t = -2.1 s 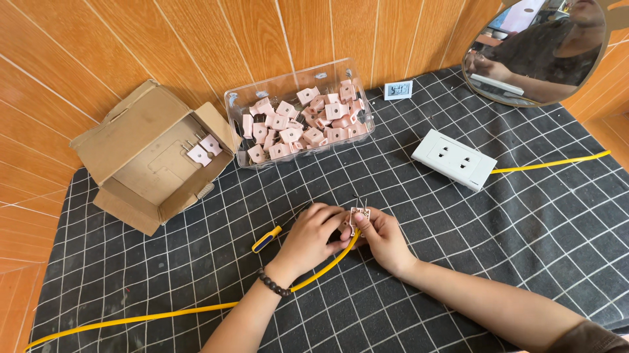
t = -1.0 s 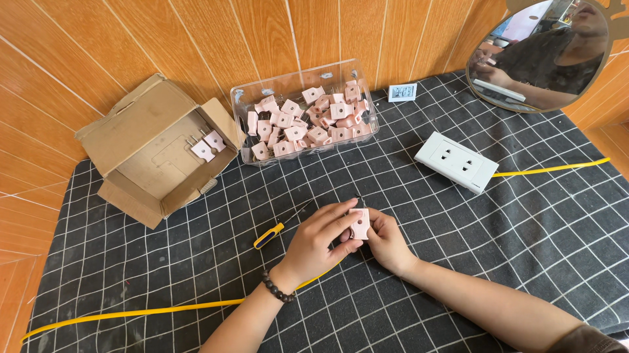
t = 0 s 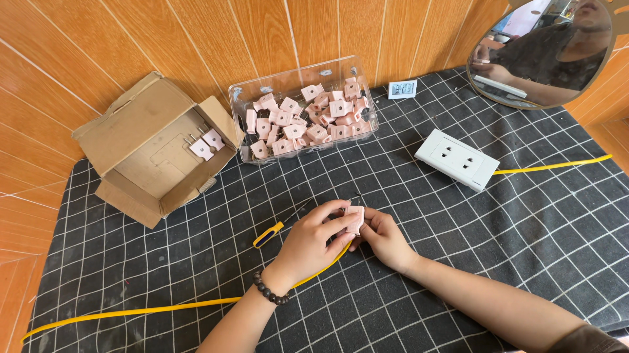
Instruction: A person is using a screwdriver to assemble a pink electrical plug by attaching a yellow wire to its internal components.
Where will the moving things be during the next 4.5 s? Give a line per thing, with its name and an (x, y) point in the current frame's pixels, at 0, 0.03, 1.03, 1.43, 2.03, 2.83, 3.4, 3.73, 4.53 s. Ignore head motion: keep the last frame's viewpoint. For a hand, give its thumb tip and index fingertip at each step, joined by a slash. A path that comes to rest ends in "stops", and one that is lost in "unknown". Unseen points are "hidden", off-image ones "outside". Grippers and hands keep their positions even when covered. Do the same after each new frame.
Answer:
pink electrical plug: (354, 219) (354, 219) (356, 223) (337, 307) (337, 293) (355, 217) (351, 225) (346, 220) (341, 220)
yellow cable: (197, 304) (197, 304) (196, 308) (179, 313) (181, 320) (197, 312) (201, 314) (196, 309) (190, 304)
left hand: (350, 233)/(360, 217) (349, 233)/(360, 217) (341, 220)/(346, 203) (346, 241)/(365, 224) (345, 235)/(351, 232) (344, 221)/(341, 206) (351, 232)/(346, 207) (345, 222)/(344, 206) (341, 219)/(339, 205)
right hand: (353, 217)/(341, 219) (353, 218)/(341, 219) (344, 232)/(338, 228) (341, 309)/(323, 295) (339, 300)/(326, 282) (344, 231)/(345, 183) (343, 246)/(342, 189) (349, 235)/(349, 185) (362, 200)/(366, 197)

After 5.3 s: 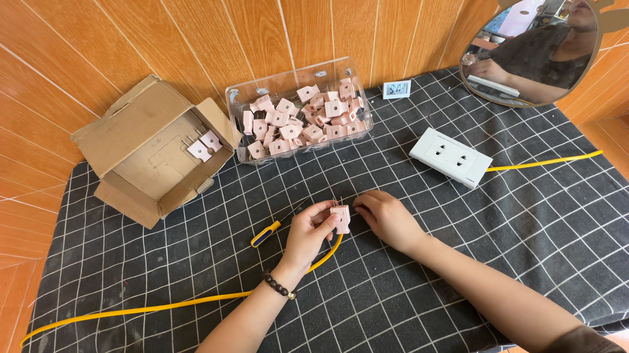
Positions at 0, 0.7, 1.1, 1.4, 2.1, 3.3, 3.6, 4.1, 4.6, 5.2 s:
pink electrical plug: (340, 219) (340, 218) (339, 215) (339, 214) (340, 215) (326, 205) (307, 193) (292, 185) (328, 207) (338, 215)
yellow cable: (192, 302) (190, 302) (191, 302) (191, 301) (190, 299) (181, 297) (174, 296) (167, 296) (181, 297) (187, 298)
left hand: (339, 217)/(336, 204) (337, 216)/(334, 202) (340, 219)/(334, 199) (341, 218)/(336, 199) (340, 218)/(335, 200) (325, 207)/(321, 191) (305, 194)/(301, 180) (289, 187)/(286, 174) (326, 208)/(324, 193) (338, 216)/(336, 200)
right hand: (358, 209)/(355, 204) (342, 219)/(343, 216) (345, 217)/(343, 213) (345, 214)/(342, 212) (345, 215)/(343, 215) (342, 242)/(339, 230) (366, 213)/(363, 210) (395, 198)/(387, 188) (384, 236)/(383, 230) (383, 235)/(387, 230)

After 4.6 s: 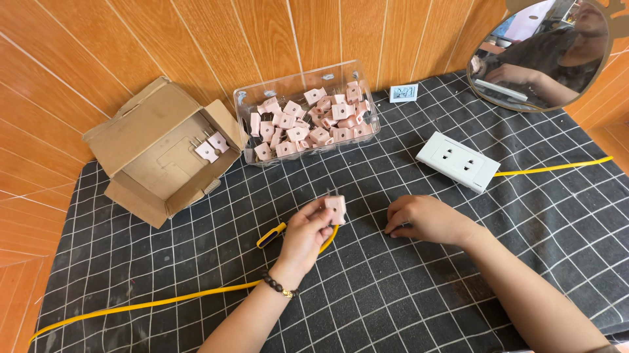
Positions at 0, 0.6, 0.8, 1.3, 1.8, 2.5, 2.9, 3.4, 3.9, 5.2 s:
pink electrical plug: (335, 209) (345, 217) stops
left hand: (332, 209)/(331, 195) (345, 218)/(342, 202) stops
right hand: (391, 239)/(390, 233) (389, 237)/(393, 233) (389, 240)/(392, 234) (391, 236)/(393, 234) (391, 235)/(393, 231) (378, 230)/(381, 227) (377, 233)/(377, 232) (388, 240)/(386, 233) (389, 234)/(391, 231) (384, 249)/(388, 243)

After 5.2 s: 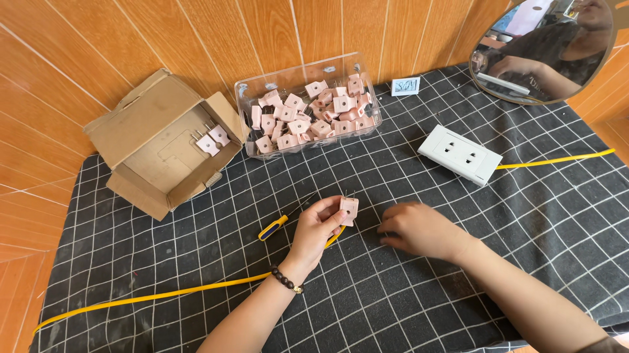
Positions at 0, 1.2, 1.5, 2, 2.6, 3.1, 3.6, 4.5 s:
right hand: (385, 241)/(388, 235) (361, 224)/(357, 219) (356, 221)/(353, 218) (352, 221)/(355, 217) (354, 215)/(357, 212) (357, 214)/(354, 212) (355, 219)/(356, 213) (348, 219)/(354, 207)

